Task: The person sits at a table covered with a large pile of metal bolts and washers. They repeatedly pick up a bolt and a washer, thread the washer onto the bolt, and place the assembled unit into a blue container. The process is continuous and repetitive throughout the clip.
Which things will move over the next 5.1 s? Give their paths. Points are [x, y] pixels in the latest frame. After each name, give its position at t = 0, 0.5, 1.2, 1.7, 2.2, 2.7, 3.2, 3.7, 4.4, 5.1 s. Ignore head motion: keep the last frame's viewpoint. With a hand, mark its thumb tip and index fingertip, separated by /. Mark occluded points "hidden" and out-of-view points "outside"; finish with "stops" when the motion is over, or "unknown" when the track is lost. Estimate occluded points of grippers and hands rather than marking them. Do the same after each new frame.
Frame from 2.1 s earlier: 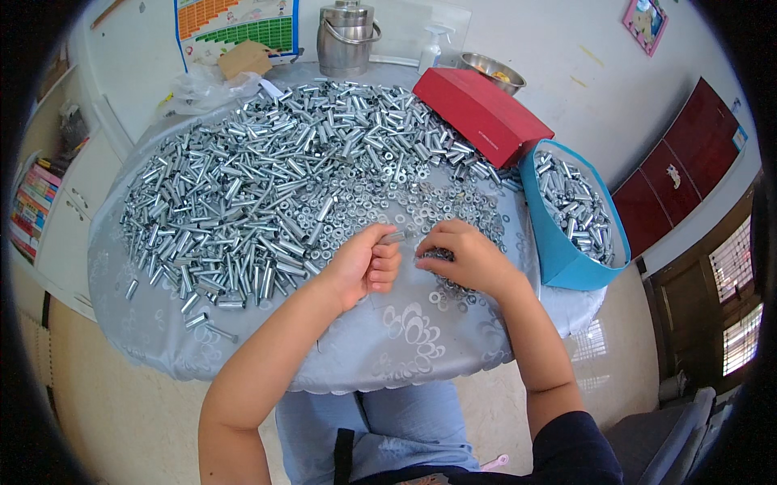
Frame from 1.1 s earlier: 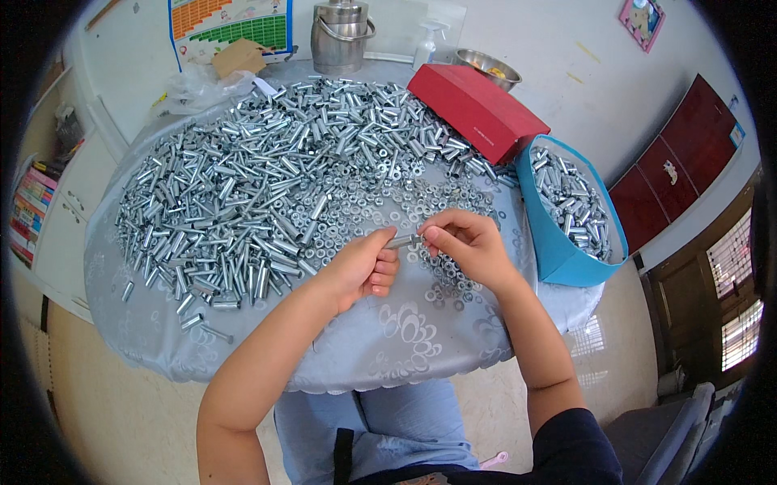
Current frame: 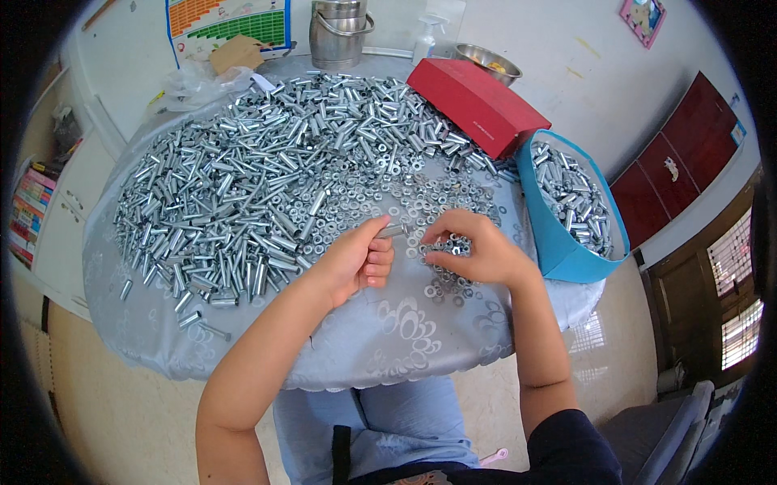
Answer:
silver sleeve anchor bolt: [391, 230] [392, 233] [400, 244] [401, 239] stops
small metal washer: [406, 229] [406, 232] [414, 244] [416, 239] hidden hidden hidden hidden hidden hidden
small hex nut: hidden hidden [439, 246] [424, 238] [424, 244] [424, 247] [424, 248] [423, 247] [422, 245] hidden
left hand: [387, 215]/[365, 248] [388, 216]/[364, 249] [396, 224]/[373, 255] [394, 221]/[376, 255] [397, 218]/[386, 256] stops
right hand: [435, 261]/[431, 241] [462, 270]/[447, 255] [441, 254]/[440, 234] [426, 251]/[428, 232] [423, 246]/[432, 258] [420, 250]/[434, 257] [422, 254]/[430, 261] [417, 263]/[421, 256] [417, 259]/[420, 249] [421, 248]/[428, 256]

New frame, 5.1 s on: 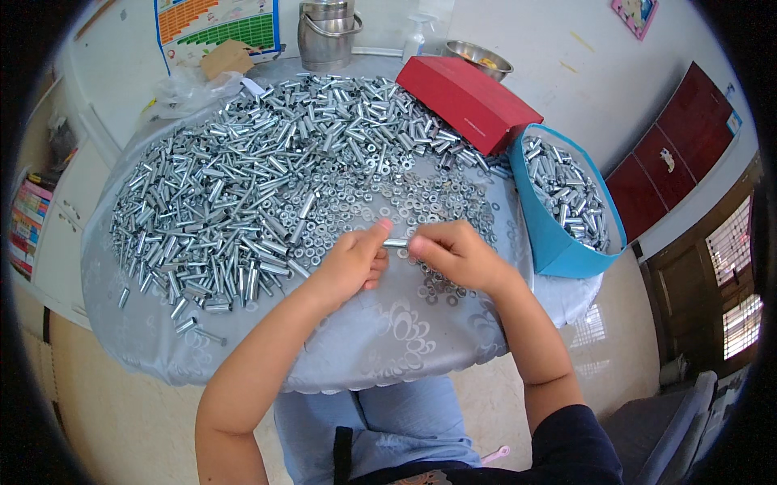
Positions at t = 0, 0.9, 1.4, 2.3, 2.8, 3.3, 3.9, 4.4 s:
left hand: [386, 220]/[375, 257] [366, 201]/[367, 255] [364, 200]/[363, 253] [375, 223]/[365, 260] [494, 211]/[485, 210] [513, 194]/[502, 160] [495, 187]/[496, 184] [496, 171]/[497, 162]
right hand: [411, 248]/[420, 256] [553, 155]/[520, 150] [450, 196]/[468, 185] [552, 231]/[571, 221] [547, 222]/[564, 244] [566, 221]/[580, 247] stops

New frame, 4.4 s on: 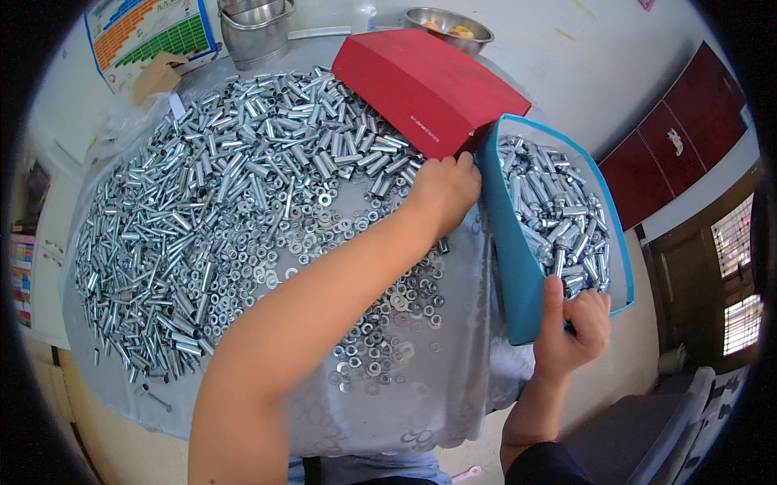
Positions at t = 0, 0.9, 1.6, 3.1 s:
left hand: [460, 186]/[462, 171] [452, 199]/[443, 193] [439, 193]/[443, 187] [252, 300]/[239, 287]
right hand: [550, 278]/[557, 323] [550, 279]/[557, 326] [554, 279]/[561, 327] [565, 267]/[575, 286]

